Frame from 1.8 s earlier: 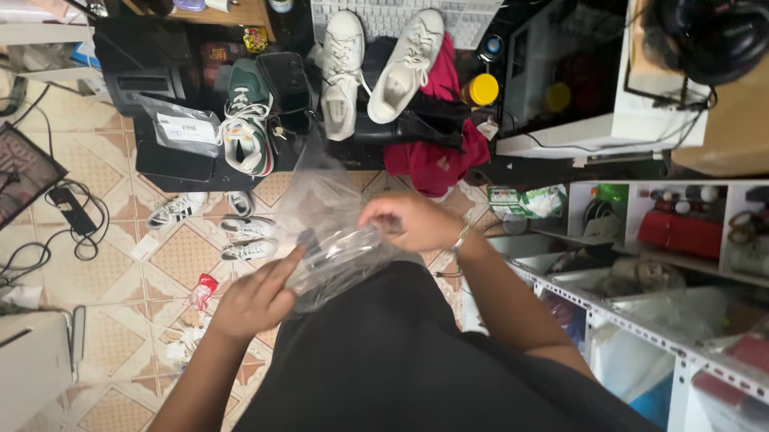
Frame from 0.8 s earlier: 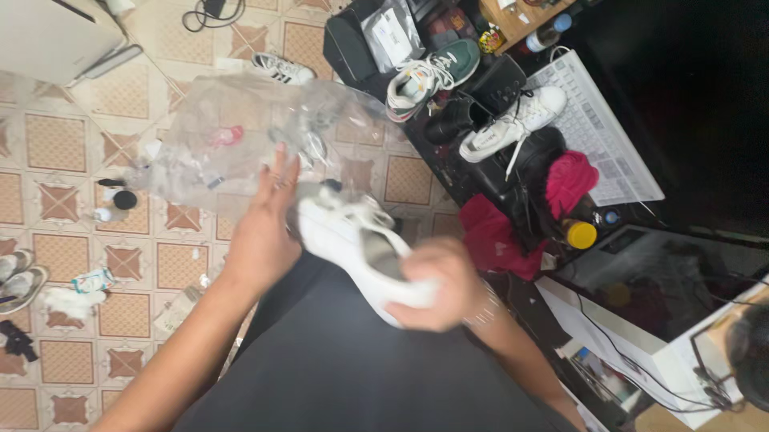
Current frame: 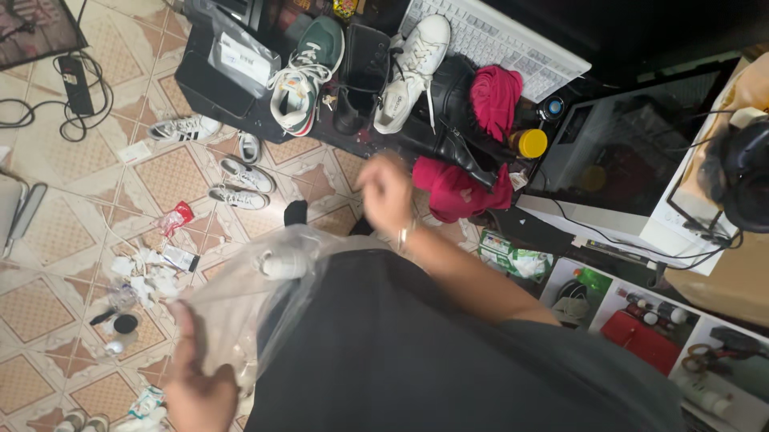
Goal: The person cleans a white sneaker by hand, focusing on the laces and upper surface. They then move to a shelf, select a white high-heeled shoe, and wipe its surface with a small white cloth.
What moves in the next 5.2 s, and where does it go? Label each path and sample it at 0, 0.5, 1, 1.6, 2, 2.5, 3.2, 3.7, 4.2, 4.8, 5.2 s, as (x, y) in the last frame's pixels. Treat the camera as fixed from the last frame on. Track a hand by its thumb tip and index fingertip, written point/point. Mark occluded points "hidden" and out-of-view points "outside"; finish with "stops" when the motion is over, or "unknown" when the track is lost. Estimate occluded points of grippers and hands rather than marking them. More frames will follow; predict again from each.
clear plastic bag: (258, 300) (275, 293) (299, 281) (412, 293) (278, 333) (270, 331) (306, 324) (215, 288) (294, 233) (271, 239) (258, 234)
white lace-up sneaker: (286, 259) (270, 260) (268, 269) hidden hidden hidden (286, 341) (244, 296) hidden hidden hidden
white lace-up sneaker: (412, 72) (398, 91) (381, 156) (325, 263) (330, 273) (337, 275) (382, 278) (392, 280) (389, 296) (390, 286) (392, 281)
left hand: (224, 367)/(186, 305) (210, 354)/(221, 317) (258, 303)/(259, 273) (354, 312)/(345, 279) (344, 313)/(349, 287) (347, 317)/(347, 292) (267, 287)/(265, 276) (369, 276)/(360, 268) (358, 277)/(351, 258) (349, 271)/(335, 257) (346, 265)/(365, 261)
right hand: (372, 176)/(364, 181) (373, 148)/(382, 140) (366, 264)/(386, 258) (374, 349)/(386, 342) (375, 358)/(389, 352) (401, 364)/(406, 331) (412, 228)/(387, 194) (422, 215)/(395, 182) (369, 218)/(358, 193) (399, 205)/(386, 189) (410, 202)/(391, 185)

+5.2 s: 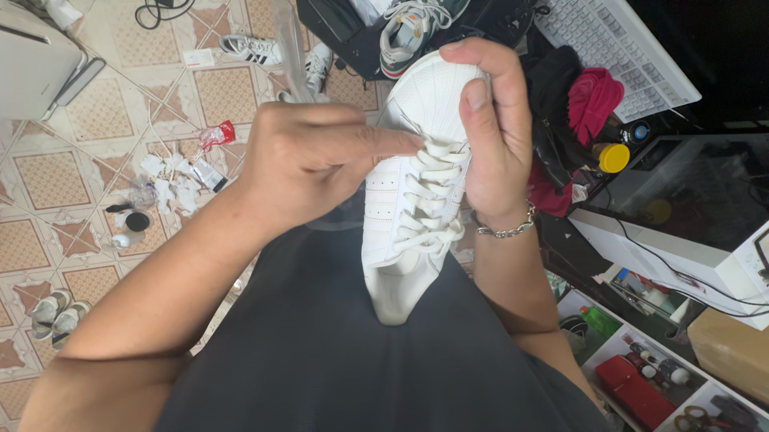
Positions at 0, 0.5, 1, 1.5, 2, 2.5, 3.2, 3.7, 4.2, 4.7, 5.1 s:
clear plastic bag: (294, 66) (344, 68) (349, 41) (382, 45) (421, 53) (392, 48) (401, 49) (387, 19) (353, 34) (395, 47) (389, 58)
white lace-up sneaker: (418, 186) (423, 179) (426, 178) (442, 176) (452, 184) (453, 181) (436, 178) (439, 169) (439, 173) (442, 179) (450, 186)
left hand: (381, 145)/(410, 138) (407, 168)/(397, 154) (374, 138)/(428, 123) (430, 128)/(430, 124) (447, 146)/(444, 137) (440, 158)/(432, 149) (425, 166)/(422, 159) (453, 193)/outside (432, 179)/(462, 13) (430, 195)/(464, 30) (440, 200)/(449, 38)
right hand: (474, 90)/(457, 67) (472, 83)/(458, 59) (498, 84)/(473, 59) (473, 135)/(502, 84) (481, 143)/(490, 136) (484, 133)/(530, 121) (497, 98)/(502, 56) (508, 106)/(507, 53) (467, 166)/(495, 156) (484, 172)/(484, 152) (489, 217)/(491, 187)

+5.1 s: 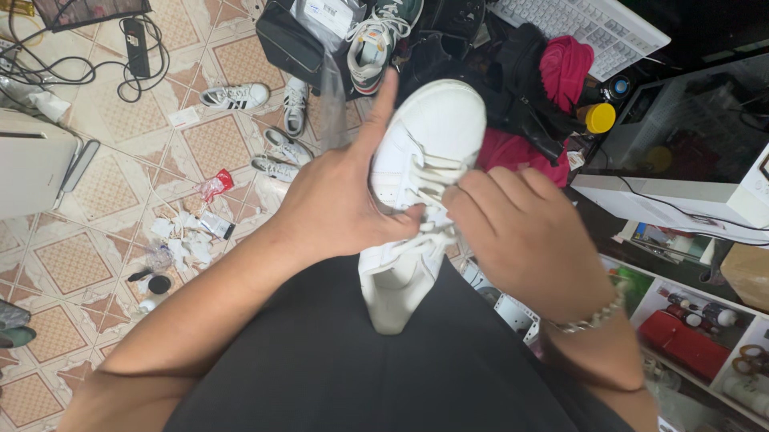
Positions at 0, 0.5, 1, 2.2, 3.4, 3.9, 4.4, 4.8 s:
clear plastic bag: (334, 102) (322, 100) (334, 97) (326, 64) (325, 64) (327, 81) (347, 76) (341, 80)
left hand: (414, 215)/(383, 72) (413, 206)/(402, 82) (407, 202)/(387, 73) (392, 141)/(391, 131) (383, 156)/(386, 117) (423, 190)/(408, 55) (420, 196)/(423, 64) (426, 204)/(430, 61)
right hand: (460, 224)/(453, 195) (456, 201)/(457, 189) (484, 93)/(489, 43) (449, 90)/(419, 64) (450, 93)/(428, 64) (461, 123)/(461, 78) (448, 180)/(461, 171) (447, 189)/(486, 190)

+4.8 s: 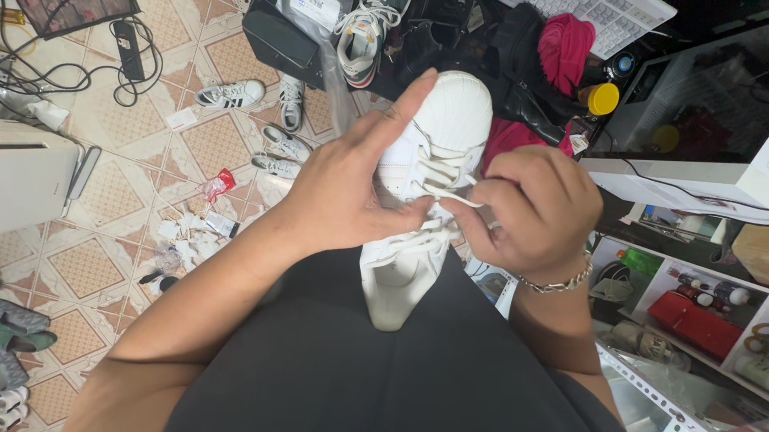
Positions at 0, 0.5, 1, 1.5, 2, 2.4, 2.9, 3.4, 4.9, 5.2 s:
clear plastic bag: (336, 90) (349, 69) (344, 64) (340, 67) (335, 61) (335, 55) (320, 65) (333, 82) (332, 212) (330, 219)
white lace-up sneaker: (421, 198) (432, 191) (427, 194) (409, 194) (411, 189) (417, 189) (415, 182) (410, 182) (415, 175) (400, 183)
left hand: (423, 211)/(425, 71) (424, 154)/(424, 100) (421, 146)/(414, 142) (411, 140)/(404, 128) (408, 107)/(419, 50) (415, 106)/(430, 54) (397, 145)/(394, 115) (383, 180)/(385, 169) (396, 104)/(392, 41) (373, 120)/(365, 72)
right hand: (444, 196)/(483, 198) (499, 167)/(480, 175) (492, 178)/(474, 179) (425, 192)/(442, 189) (438, 196)/(454, 196) (477, 182)/(486, 165) (465, 84)/(446, 38) (449, 89)/(448, 48) (467, 136)/(447, 91) (406, 254)/(387, 163)

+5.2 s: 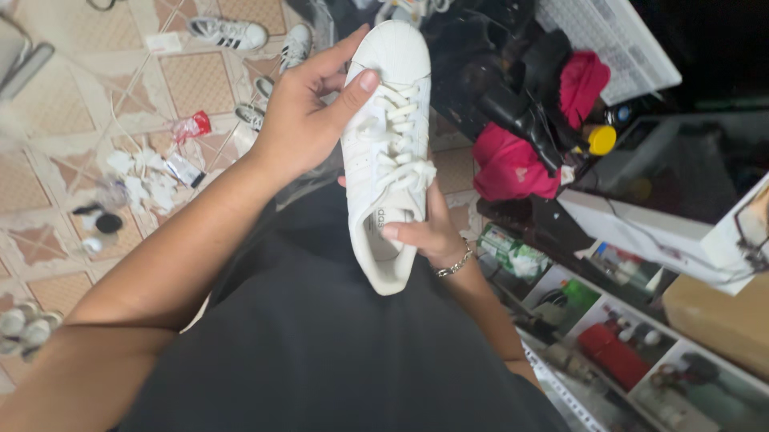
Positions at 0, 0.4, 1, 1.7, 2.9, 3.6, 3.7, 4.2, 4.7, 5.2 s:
clear plastic bag: (306, 182) (289, 179) (147, 320) (71, 334) outside outside outside stops
white lace-up sneaker: hidden (272, 211) (163, 356) hidden hidden outside outside stops
white lace-up sneaker: (388, 156) (385, 177) (290, 222) (107, 177) outside outside outside outside outside outside
left hand: (373, 83)/(371, 33) (352, 198)/(336, 154) (267, 313)/(189, 297) (127, 336)/(119, 318) outside outside outside outside outside outside
right hand: (386, 228)/(376, 134) (401, 229)/(380, 165) (320, 259)/(297, 218) (137, 198)/(117, 177) outside outside outside outside outside outside

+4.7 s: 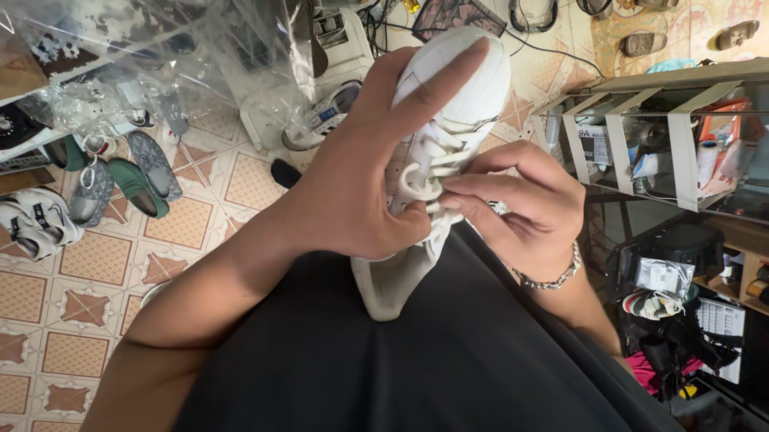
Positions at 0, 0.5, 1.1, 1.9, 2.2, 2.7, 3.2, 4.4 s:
white lace-up sneaker: (427, 174) (419, 174) (411, 178) (409, 166) (452, 155) (498, 177) (516, 196) (456, 190)
left hand: (410, 199)/(456, 66) (408, 198)/(445, 64) (403, 205)/(427, 63) (401, 191)/(414, 51) (450, 179)/(483, 83) (485, 187)/(517, 161) (501, 199)/(522, 176) (452, 219)/(446, 184)
right hand: (451, 196)/(456, 179) (449, 190)/(447, 179) (441, 206)/(483, 236) (444, 142)/(440, 126) (493, 139)/(507, 126) (578, 127)/(522, 93) (583, 114)/(555, 70) (471, 170)/(491, 156)

